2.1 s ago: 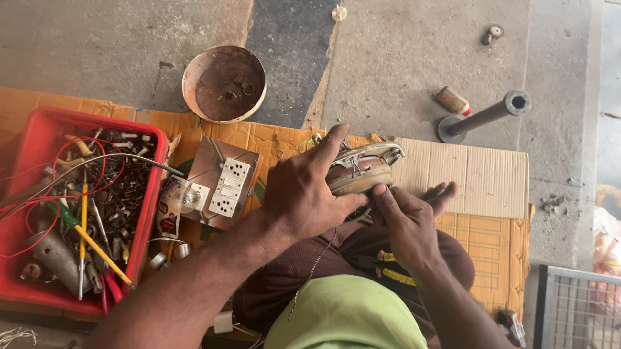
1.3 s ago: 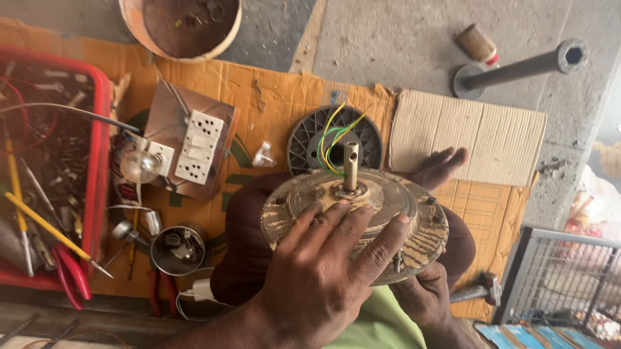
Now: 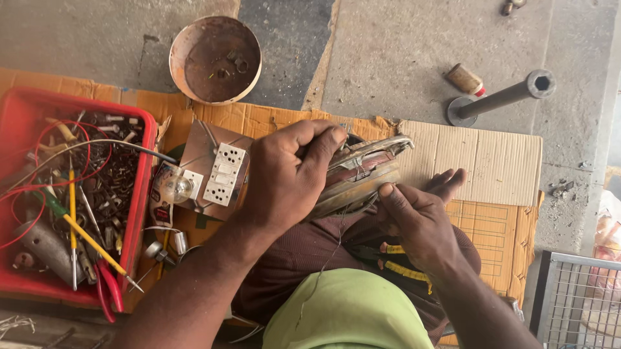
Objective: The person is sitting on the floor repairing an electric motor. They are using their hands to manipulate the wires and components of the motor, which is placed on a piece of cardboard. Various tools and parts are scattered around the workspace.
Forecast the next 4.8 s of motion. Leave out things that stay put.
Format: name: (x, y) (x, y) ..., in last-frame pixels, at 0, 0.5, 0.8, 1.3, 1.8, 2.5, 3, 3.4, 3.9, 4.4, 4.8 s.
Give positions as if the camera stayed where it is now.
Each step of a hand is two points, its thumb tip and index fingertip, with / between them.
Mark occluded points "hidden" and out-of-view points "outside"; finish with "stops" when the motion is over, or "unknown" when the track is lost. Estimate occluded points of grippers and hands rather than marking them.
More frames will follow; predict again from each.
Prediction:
round metal fan motor: (354, 176) (347, 179) (350, 180) (303, 203) (275, 225) (269, 223) (262, 228) (263, 225) (251, 224) (252, 229) (279, 242)
thin bent metal wire: (335, 250) (384, 184) (329, 272) (334, 222) (304, 214) (307, 232) (305, 205) (291, 238) (278, 236) (281, 254) (314, 271)
left hand: (340, 133)/(341, 130) (338, 148)/(325, 114) (341, 148)/(328, 110) (286, 191)/(268, 155) (267, 202)/(231, 165) (252, 196)/(230, 174) (243, 205)/(227, 182) (250, 201)/(233, 175) (240, 196)/(233, 183) (239, 200)/(225, 179) (274, 253)/(257, 233)
right hand: (388, 187)/(378, 207) (403, 205)/(404, 188) (335, 271)/(331, 246) (348, 251)/(341, 271) (323, 228)/(329, 256) (315, 239)/(317, 263) (332, 210)/(317, 212) (304, 215)/(315, 188) (300, 219)/(306, 238) (279, 239)/(296, 253) (344, 240)/(335, 231)

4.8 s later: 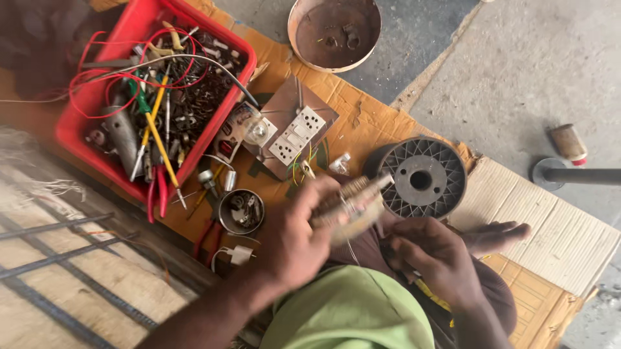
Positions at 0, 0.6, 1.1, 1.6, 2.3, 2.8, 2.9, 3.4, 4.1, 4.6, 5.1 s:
round metal fan motor: (349, 208) (355, 209) (348, 203) (350, 201) (315, 193) (295, 198) (294, 199) (296, 205) (307, 196) (336, 217) (378, 210)
thin bent metal wire: (353, 254) (361, 273) (368, 219) (371, 215) (348, 189) (328, 160) (327, 166) (325, 178) (341, 173) (386, 194) (450, 208)
left hand: (340, 216)/(334, 190) (341, 217)/(350, 188) (347, 192)/(354, 163) (349, 183)/(348, 166) (329, 138)/(326, 146) (314, 132)/(288, 135) (316, 128)/(291, 139) (330, 129)/(289, 146) (341, 142)/(299, 148) (372, 177)/(331, 161) (426, 280)/(395, 217)
right hand: (396, 241)/(391, 229) (383, 244)/(372, 239) (379, 224)/(367, 225) (377, 220)/(364, 226) (362, 170)/(356, 155) (362, 128)/(328, 120) (354, 124)/(316, 123) (343, 132)/(313, 134) (362, 176)/(368, 216) (413, 199)/(416, 235) (460, 208)/(464, 240)

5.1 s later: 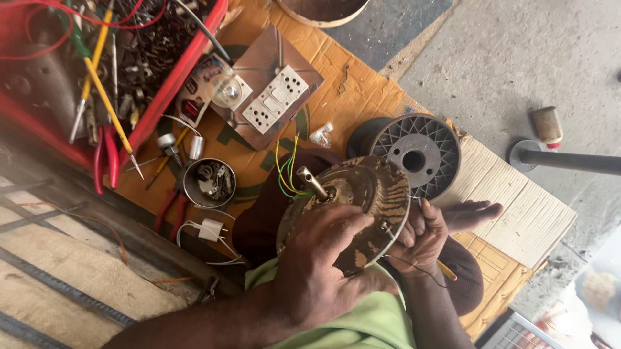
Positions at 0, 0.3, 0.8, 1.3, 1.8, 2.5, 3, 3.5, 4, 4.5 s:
round metal fan motor: (347, 208) (338, 207) (336, 207) (338, 196) (335, 187) (335, 174) (328, 172) (332, 186) (336, 199) (338, 195)
thin bent metal wire: (417, 201) (412, 210) (410, 214) (412, 216) (394, 151) (397, 144) (321, 226) (332, 242) (422, 307) (395, 267)
left hand: (390, 285)/(365, 219) (380, 247)/(367, 227) (350, 241)/(349, 221) (351, 226)/(355, 203) (331, 153)/(333, 147) (326, 150)/(330, 130) (318, 152)/(329, 130) (321, 167)/(330, 152) (373, 234)/(372, 198) (370, 204)/(374, 169)
right hand: (427, 202)/(427, 233) (422, 205)/(425, 237) (424, 207)/(426, 239) (439, 230)/(412, 215) (373, 180)/(385, 152) (401, 159)/(376, 154) (363, 260)/(377, 216) (363, 259)/(350, 267) (437, 304)/(419, 320) (423, 276)/(407, 306)

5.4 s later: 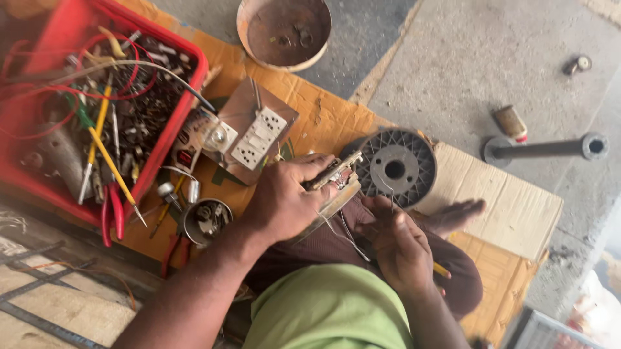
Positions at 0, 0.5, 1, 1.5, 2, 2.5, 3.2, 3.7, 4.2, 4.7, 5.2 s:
round metal fan motor: (332, 196) (306, 197) (314, 195) (336, 219) (323, 194) (320, 199) (316, 205) (330, 201) (336, 189) (322, 195) (318, 202)
thin bent metal wire: (351, 240) (358, 183) (347, 225) (317, 291) (408, 248) (372, 242) (371, 251) (363, 230) (384, 206) (357, 206) (341, 230)
left hand: (335, 184)/(338, 164) (305, 172)/(303, 152) (307, 180)/(297, 141) (334, 231)/(330, 194) (332, 234)/(352, 205) (330, 244)/(347, 180) (323, 239)/(343, 185) (348, 204)/(345, 179) (336, 163)/(329, 160) (322, 150)/(315, 156) (321, 163)/(314, 163)
right hand: (404, 216)/(378, 202) (381, 199)/(376, 237) (393, 229)/(391, 267) (414, 256)/(421, 292) (427, 238)/(437, 266) (422, 215)/(405, 204) (367, 246)/(360, 218) (358, 194)/(348, 180) (438, 208)/(448, 207) (380, 213)/(379, 251) (359, 243)/(340, 256)

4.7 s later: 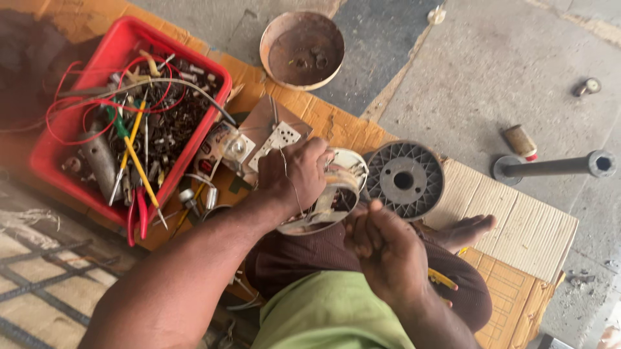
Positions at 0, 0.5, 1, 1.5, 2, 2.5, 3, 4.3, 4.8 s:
round metal fan motor: (330, 192) (326, 199) (324, 191) (323, 184) (333, 180) (340, 186) (340, 187) (332, 195) (307, 183)
thin bent metal wire: (361, 199) (346, 222) (287, 181) (292, 225) (308, 190) (333, 227) (342, 224) (332, 223) (339, 222)
left hand: (330, 150)/(324, 155) (329, 161)/(322, 162) (329, 149)/(319, 149) (327, 148)/(315, 150) (330, 149)/(318, 155) (339, 164)/(336, 151) (347, 165)/(342, 138) (344, 166)/(327, 149) (298, 159)/(285, 148)
right hand: (383, 205)/(383, 241) (363, 233)/(346, 247) (350, 268)/(344, 234) (307, 230)/(306, 218) (335, 200)/(332, 223) (334, 250)/(336, 269) (333, 257)/(343, 266) (299, 244)/(297, 237) unknown

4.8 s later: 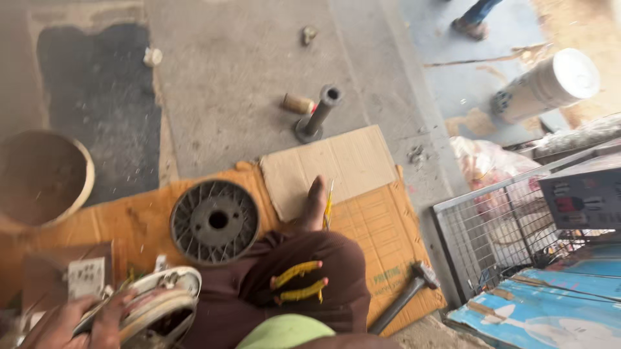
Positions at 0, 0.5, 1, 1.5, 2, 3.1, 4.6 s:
round metal fan motor: (150, 310) (174, 302) (178, 313) (167, 302) (135, 321) outside (128, 336)
black plastic spool: (217, 221) (217, 221) (217, 221) (217, 221) (217, 221) (217, 221) (249, 195)
thin bent metal wire: (197, 326) (202, 320) (224, 315) (212, 334) outside outside outside
left hand: (117, 303)/(94, 304) (159, 273)/(127, 285) (185, 274)/(147, 285) (183, 289)/(148, 304) (136, 314)/(119, 318) outside (113, 342)/(98, 334)

